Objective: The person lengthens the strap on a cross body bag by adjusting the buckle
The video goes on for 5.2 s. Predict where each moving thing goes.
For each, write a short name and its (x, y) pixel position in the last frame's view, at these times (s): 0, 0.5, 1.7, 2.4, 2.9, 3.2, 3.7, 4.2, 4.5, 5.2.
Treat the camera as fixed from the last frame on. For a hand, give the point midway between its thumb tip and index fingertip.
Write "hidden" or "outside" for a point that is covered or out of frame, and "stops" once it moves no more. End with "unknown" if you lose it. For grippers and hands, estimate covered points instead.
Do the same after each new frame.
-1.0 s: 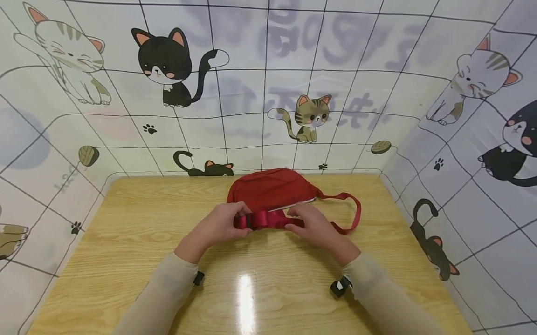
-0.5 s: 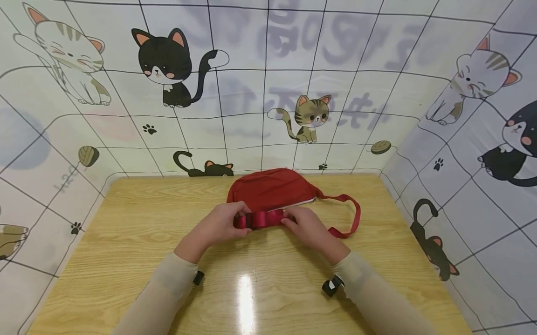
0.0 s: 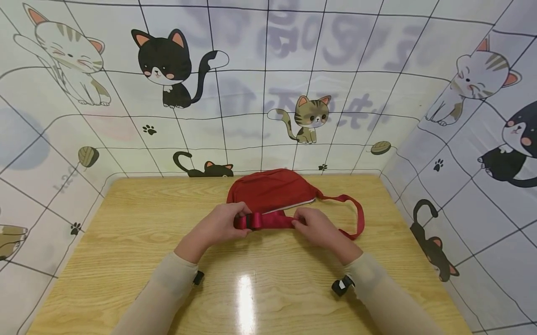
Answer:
left hand: (252, 225) (249, 224) (245, 227) (250, 229) (250, 225) (251, 225) (234, 212) (233, 221) (235, 231) (225, 227)
right hand: (297, 224) (310, 224) (316, 226) (284, 227) (254, 227) (254, 227) (257, 226) (257, 226) (257, 227) (265, 224)

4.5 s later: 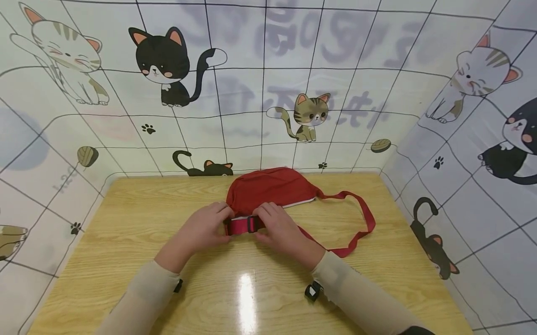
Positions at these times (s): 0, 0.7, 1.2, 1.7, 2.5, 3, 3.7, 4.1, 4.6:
left hand: (235, 230) (224, 226) (217, 223) (214, 221) (209, 223) (209, 221) (210, 224) (209, 225) (200, 223)
right hand: (257, 225) (264, 223) (273, 221) (279, 220) (283, 219) stops

